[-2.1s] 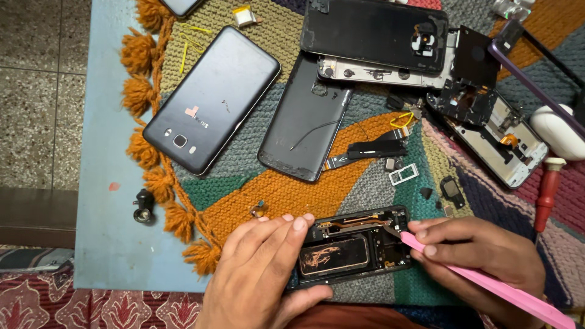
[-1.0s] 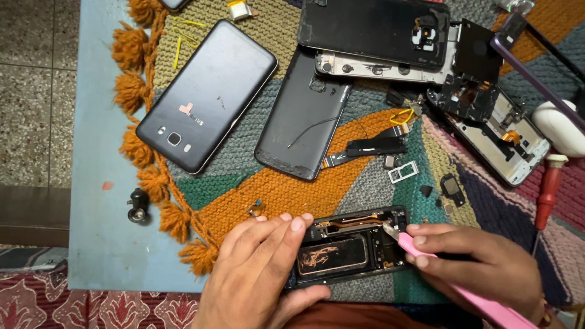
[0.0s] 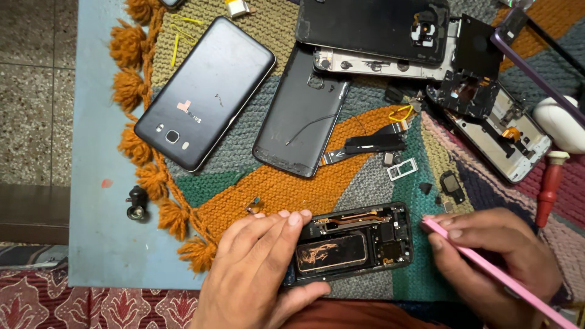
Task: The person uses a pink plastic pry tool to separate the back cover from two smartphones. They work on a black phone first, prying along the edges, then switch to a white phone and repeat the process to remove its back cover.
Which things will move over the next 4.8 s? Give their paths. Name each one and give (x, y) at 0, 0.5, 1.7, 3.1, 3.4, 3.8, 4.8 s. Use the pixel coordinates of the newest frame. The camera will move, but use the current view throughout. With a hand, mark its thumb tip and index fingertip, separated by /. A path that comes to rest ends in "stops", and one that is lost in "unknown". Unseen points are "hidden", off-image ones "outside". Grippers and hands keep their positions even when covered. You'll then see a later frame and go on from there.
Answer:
pink craft knife pry tool: (494, 272) (504, 284) (496, 301) (442, 297) (454, 285) (445, 289) (409, 295)
right hand: (432, 240)/(452, 232) (453, 253)/(476, 245) (436, 267)/(447, 266) (421, 282)/(437, 278) (422, 267)/(442, 266) (413, 275)/(423, 264) (376, 289)/(387, 281)

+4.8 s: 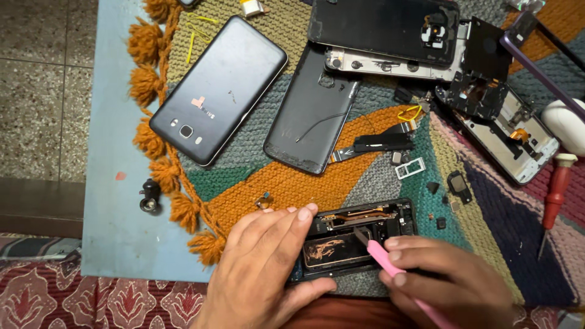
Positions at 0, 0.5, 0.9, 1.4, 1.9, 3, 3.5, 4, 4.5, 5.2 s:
pink craft knife pry tool: (413, 294) (392, 296) (391, 295) (393, 295) (391, 298) (433, 284) (434, 285) (434, 285) (431, 289) (443, 291)
left hand: (330, 287)/(306, 209) (330, 287)/(307, 211) (332, 290)/(315, 231) (332, 288)/(320, 226) (332, 288)/(311, 220) (335, 271)/(320, 233) (323, 272)/(319, 233) (324, 275)/(324, 237) (323, 274)/(324, 234) (326, 272)/(321, 227)
right hand: (381, 289)/(392, 280) (361, 288)/(370, 282) (361, 282)/(372, 277) (362, 282)/(370, 276) (360, 288)/(367, 278) (381, 262)/(396, 252) (380, 261)/(395, 251) (382, 264)/(400, 254) (387, 269)/(399, 261) (397, 267)/(409, 262)

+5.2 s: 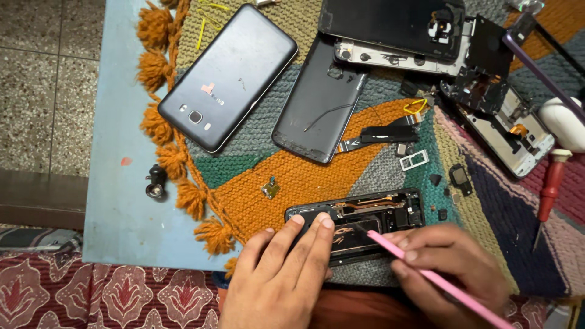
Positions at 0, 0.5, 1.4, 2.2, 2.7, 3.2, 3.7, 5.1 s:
pink craft knife pry tool: (441, 282) (419, 282) (404, 285) (481, 278) (437, 255) (427, 235) (430, 222) (411, 279)
opened black phone chassis with copper parts: (355, 228) (355, 227) (355, 227) (365, 217) (391, 198) (386, 177) (389, 168) (407, 146)
smartphone with white inner frame: (228, 78) (228, 78) (228, 78) (228, 78) (228, 78) (228, 83) (271, 161) (351, 233)
dark phone back cover with sticker: (228, 77) (228, 77) (228, 77) (228, 77) (228, 77) (226, 82) hidden (351, 233)
left hand: (327, 265)/(323, 220) (322, 263)/(322, 219) (318, 265)/(322, 221) (328, 257)/(332, 212) (273, 158)/(257, 104) (240, 119)/(190, 57) (249, 210)/(280, 168) (316, 277)/(316, 213)
right hand: (396, 260)/(408, 254) (379, 265)/(390, 259) (370, 270)/(373, 262) (429, 251)/(432, 243) (404, 239)/(413, 223) (399, 216)/(406, 199) (402, 209)/(407, 191) (392, 276)/(390, 246)

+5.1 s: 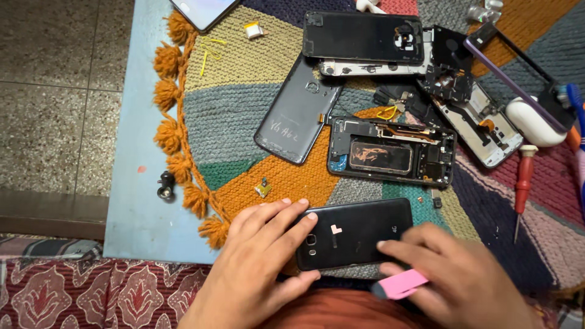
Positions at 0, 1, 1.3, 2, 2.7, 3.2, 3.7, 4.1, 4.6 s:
pink craft knife pry tool: (409, 281) (466, 305) (431, 317) (454, 308) (395, 314) (395, 310) (392, 305) (387, 295) (416, 287)
smartphone with white inner frame: (346, 235) (350, 234) (352, 233) (350, 234) (353, 234) (361, 236) (362, 236) (361, 244) (353, 242)
dark phone back cover with sticker: (346, 235) (350, 234) (351, 234) (350, 235) (352, 235) (363, 235) (363, 234) (370, 232) (325, 184)
left hand: (314, 278)/(311, 216) (342, 280)/(339, 224) (350, 280)/(351, 221) (350, 280)/(352, 219) (354, 280)/(352, 215) (361, 274)/(350, 213) (362, 271)/(349, 211) (359, 260)/(349, 216) (301, 214)/(301, 186)
right hand: (391, 280)/(388, 250) (429, 305)/(435, 297) (415, 316)/(414, 308) (404, 300)/(403, 293) (385, 313)/(388, 313) (383, 310)/(380, 312) (374, 296)/(371, 305) (381, 309)/(377, 301) (403, 308)/(398, 297)

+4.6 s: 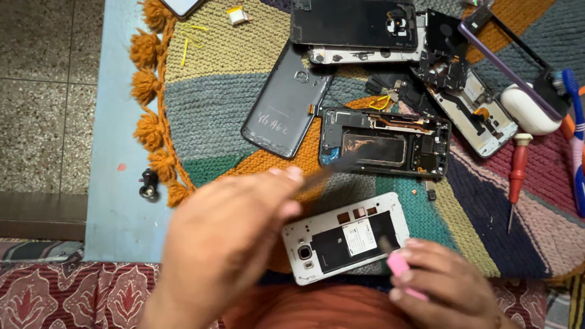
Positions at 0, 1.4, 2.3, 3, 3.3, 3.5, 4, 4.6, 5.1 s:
pink craft knife pry tool: (409, 279) (516, 143) (513, 137) (511, 287) (471, 298) (467, 294) (463, 255) (463, 272) (405, 297)
smartphone with white inner frame: (346, 239) (348, 236) (348, 237) (351, 227) stops
dark phone back cover with sticker: (315, 178) (212, 122) stops
left hand: (291, 210)/(290, 181) (341, 254)/(326, 206) (317, 294)/(312, 216) (312, 275)/(309, 203) (332, 275)/(335, 206) (331, 274)/(333, 206) (331, 273)/(333, 199) (333, 274)/(334, 201) (330, 271)/(330, 197)
right hand: (396, 300)/(391, 289) (504, 168)/(530, 155) (503, 176)/(530, 153) (473, 303)/(483, 291) (421, 297)/(426, 287) (408, 285)/(417, 283) (410, 271)/(412, 267) (409, 280)/(411, 277) (399, 310)/(391, 296)

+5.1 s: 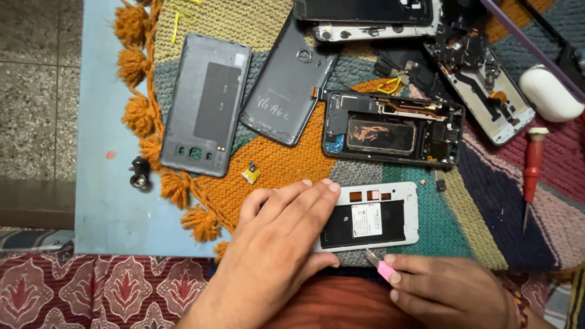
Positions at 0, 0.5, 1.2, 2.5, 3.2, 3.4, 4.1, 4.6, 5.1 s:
pink craft knife pry tool: (407, 288) (403, 289) (457, 296) (488, 228) (481, 228) (486, 242) (485, 256) (485, 255) (503, 257)
left hand: (331, 263)/(332, 186) (335, 260)/(333, 191) (354, 255)/(346, 245) (351, 248)/(344, 235) (350, 250)/(344, 235) (351, 250)/(347, 233) (349, 248)/(349, 226) (342, 251)/(352, 235) (343, 252)/(350, 238)
right hand: (400, 301)/(392, 287) (389, 293)/(392, 286) (414, 294)/(414, 283) (435, 248)/(435, 237) (431, 250)/(429, 239) (432, 258)/(429, 252) (432, 264)/(430, 255) (434, 264)/(430, 254) (450, 263)/(450, 255)

